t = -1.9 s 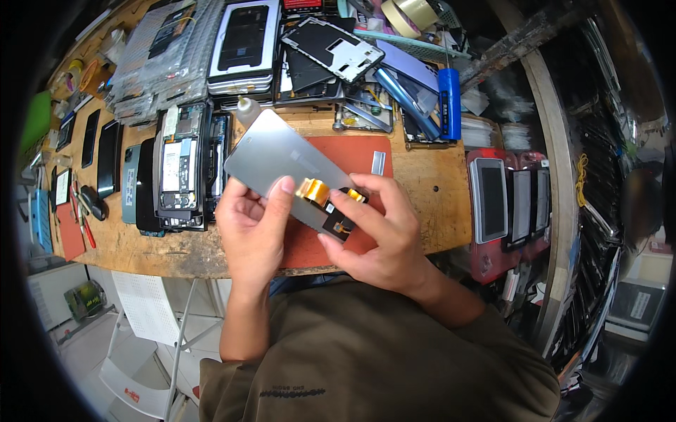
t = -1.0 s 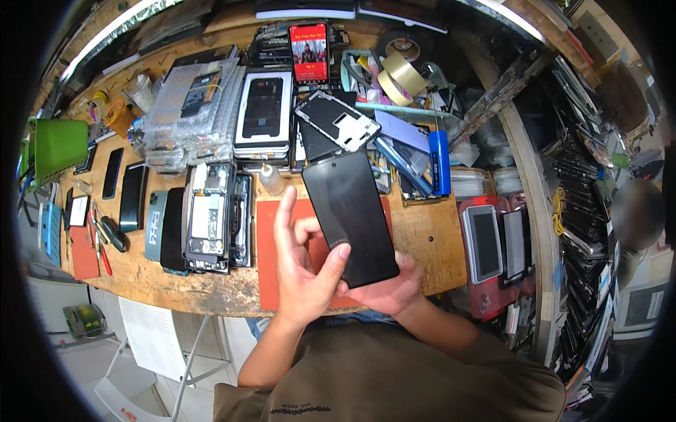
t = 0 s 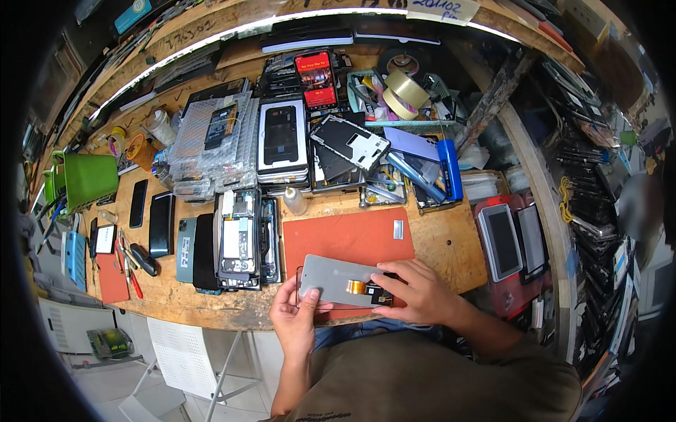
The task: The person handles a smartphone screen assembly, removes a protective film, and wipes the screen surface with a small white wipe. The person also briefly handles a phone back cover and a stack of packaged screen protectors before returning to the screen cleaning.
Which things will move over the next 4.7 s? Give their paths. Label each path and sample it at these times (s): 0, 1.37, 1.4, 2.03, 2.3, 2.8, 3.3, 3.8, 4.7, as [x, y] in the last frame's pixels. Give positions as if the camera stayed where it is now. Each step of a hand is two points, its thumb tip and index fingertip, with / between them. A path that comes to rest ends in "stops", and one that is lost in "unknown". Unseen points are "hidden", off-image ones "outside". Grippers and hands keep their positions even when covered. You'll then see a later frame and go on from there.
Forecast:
black smartphone screen assembly: [344, 283] [186, 309] [183, 309] [188, 303] [193, 307] [194, 310] [188, 308] [171, 316] [252, 353]
small white wipe: hidden hidden hidden hidden hidden hidden hidden [226, 225] [259, 332]
left hand: [312, 289]/[301, 272] [171, 328]/[166, 288] [168, 326]/[163, 288] [158, 316]/[153, 295] [155, 318]/[154, 296] [151, 319]/[156, 297] [155, 318]/[152, 298] [163, 333]/[156, 290] [264, 377]/[244, 332]
right hand: [381, 310]/[377, 278] [318, 57]/[314, 49] [303, 59]/[302, 52] [164, 119]/[165, 115] [170, 111]/[172, 107] [173, 107]/[174, 102] [165, 95]/[167, 93] [232, 239]/[245, 229] [326, 78]/[338, 71]

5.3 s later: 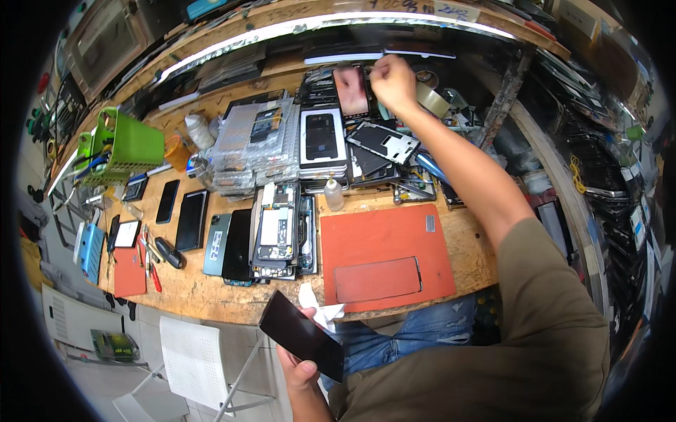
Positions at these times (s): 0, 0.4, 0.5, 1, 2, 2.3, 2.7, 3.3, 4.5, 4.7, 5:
black smartphone screen assembly: [303, 334] [326, 329] [328, 329] [351, 331] [301, 313] [366, 282] [385, 266] stops
small white wipe: [320, 309] [355, 302] [364, 298] [371, 308] [394, 153] [382, 89] [371, 79] [376, 82] [395, 78] [437, 101] [467, 151]
left hand: [311, 363]/[298, 309] [326, 365]/[338, 300] [330, 365]/[343, 298] [369, 361]/[355, 304] [312, 340]/[310, 285] [358, 288]/[357, 269] [375, 274]/[360, 257] [302, 334]/[300, 324] [294, 300]/[282, 294] [293, 304]/[279, 299] [283, 315]/[267, 312]
right hand: [370, 71]/[378, 68] [368, 318]/[361, 308] [373, 310]/[370, 305] [366, 300]/[367, 296] [401, 161]/[392, 160] [379, 94]/[378, 85] [357, 83]/[367, 78] [363, 87]/[370, 80] [392, 79]/[389, 75] [437, 104]/[430, 95] [463, 149]/[463, 147]

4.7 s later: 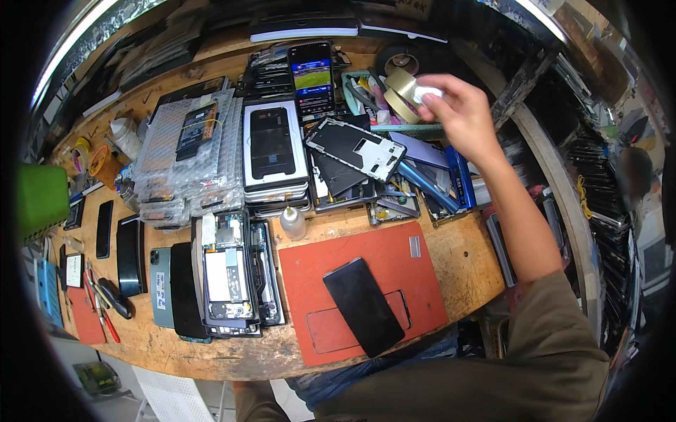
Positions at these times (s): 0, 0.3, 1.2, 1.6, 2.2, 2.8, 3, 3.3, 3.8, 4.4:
small white wipe: [426, 94] [460, 158] [413, 205] [400, 222] [401, 276] [391, 258] [391, 244] [384, 253] [387, 245] [391, 244]
left hand: [257, 318]/[242, 313] [249, 332]/[231, 330] [153, 370]/[114, 358] [265, 421]/outside [398, 271]/[388, 258] [388, 253]/[380, 243] [398, 257]/[386, 244] [389, 245]/[372, 243] [387, 260]/[388, 248] [393, 274]/[349, 231]
right hand: [426, 98]/[418, 86] [456, 156]/[454, 153] [411, 202]/[408, 199] [395, 230]/[392, 220] [397, 260]/[393, 257] [399, 247]/[397, 242] [395, 240]/[391, 235] [395, 264]/[386, 254] [389, 249]/[387, 242] [398, 241]/[394, 235]

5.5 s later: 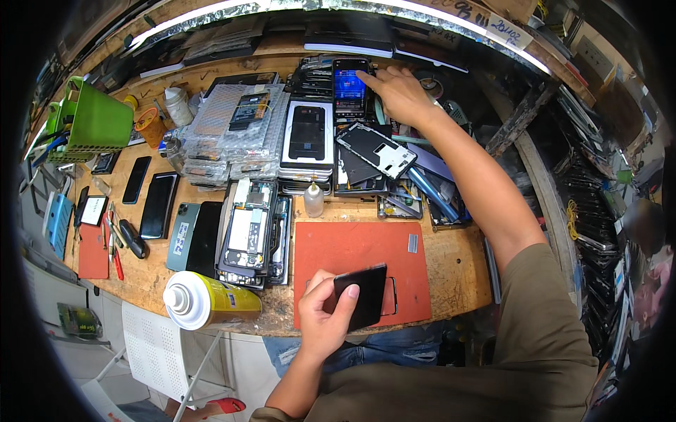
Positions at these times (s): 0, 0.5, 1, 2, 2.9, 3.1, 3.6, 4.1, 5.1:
black smartphone screen assembly: [358, 298] [330, 308] [313, 379] [243, 405] [190, 363] [190, 365] [215, 371] [202, 370] [201, 362]
small white wipe: hidden hidden [311, 177] [256, 235] [187, 269] [193, 266] [176, 258] [191, 272] [170, 287]
left hand: [356, 288]/[354, 281] [300, 293]/[311, 278] [268, 359]/[313, 317] [297, 403]/[222, 352] [219, 374]/[135, 303] [217, 378]/[132, 302] [246, 370]/[154, 315] [229, 386]/[139, 307] [229, 363]/[151, 305]
right hand: [389, 95]/[360, 75] [389, 113]/[367, 91] [315, 179]/[318, 169] [253, 241]/[246, 229] [192, 273]/[192, 260] [199, 271]/[199, 259] [179, 257]/[180, 252] [201, 280]/[203, 270] [178, 299]/[183, 293]

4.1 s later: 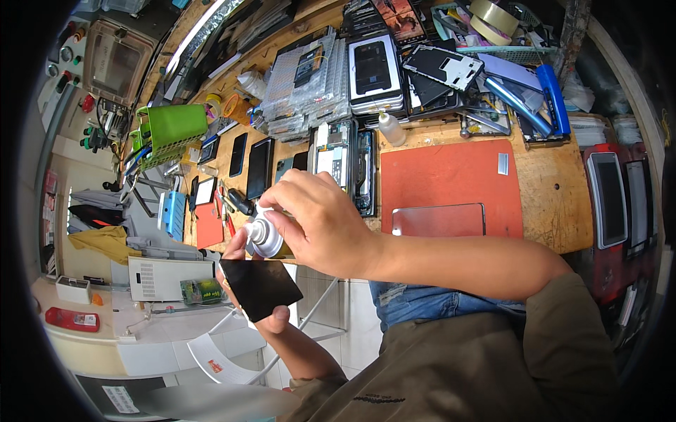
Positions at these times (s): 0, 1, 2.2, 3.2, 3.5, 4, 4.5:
black smartphone screen assembly: [260, 288] [262, 277] [263, 276] [263, 273] [255, 285] [405, 301] [405, 246]
small white wipe: [261, 208] [251, 225] [251, 222] [250, 221] [281, 162] [385, 107] [471, 73]
left hand: [290, 308]/[229, 248] [300, 289]/[240, 245] [302, 285]/[237, 236] [302, 280]/[238, 236] [289, 301]/[212, 258] [364, 303]/[420, 270] [359, 233]/[409, 206]
right hand: [271, 214]/[270, 205] [257, 235]/[262, 230] [258, 231]/[262, 225] [258, 230]/[263, 223] [290, 163]/[290, 156] [422, 34]/[413, 31] [469, 80]/[469, 70]

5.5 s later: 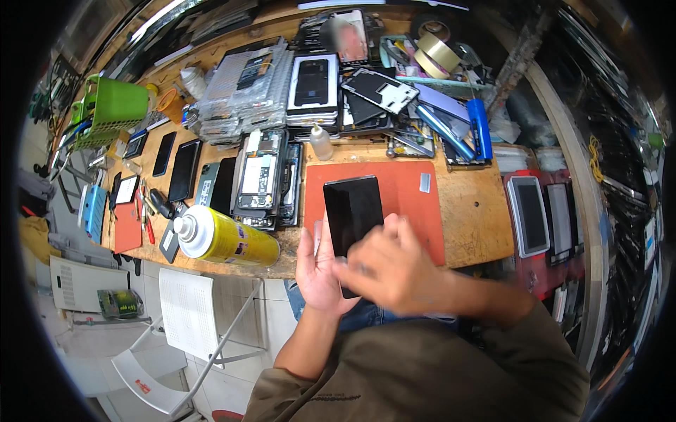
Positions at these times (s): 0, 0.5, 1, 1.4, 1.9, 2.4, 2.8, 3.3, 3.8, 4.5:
black smartphone screen assembly: [355, 227] [349, 230] [331, 234] [330, 237] [330, 233] [314, 216] [326, 210] [323, 214] [320, 214] [329, 214]
small white wipe: [340, 263] [334, 277] [335, 277] [331, 265] [328, 257] [353, 254] [337, 261] [383, 231] [397, 230] [365, 260]
left hand: [303, 230]/[350, 200] [297, 234]/[341, 201] [287, 236]/[320, 198] [287, 238]/[321, 201] [274, 236]/[321, 197] [276, 218]/[304, 178] [288, 217]/[316, 176] [281, 218]/[317, 177] [279, 221]/[311, 175] [289, 220]/[321, 174]
right hand: [356, 276]/[340, 263] [348, 282]/[335, 271] [351, 279]/[338, 268] [345, 263]/[331, 254] [344, 268]/[334, 255] [366, 261]/[364, 254] [360, 265]/[352, 255] [385, 247]/[384, 236] [393, 249]/[393, 241] [373, 277]/[369, 263]

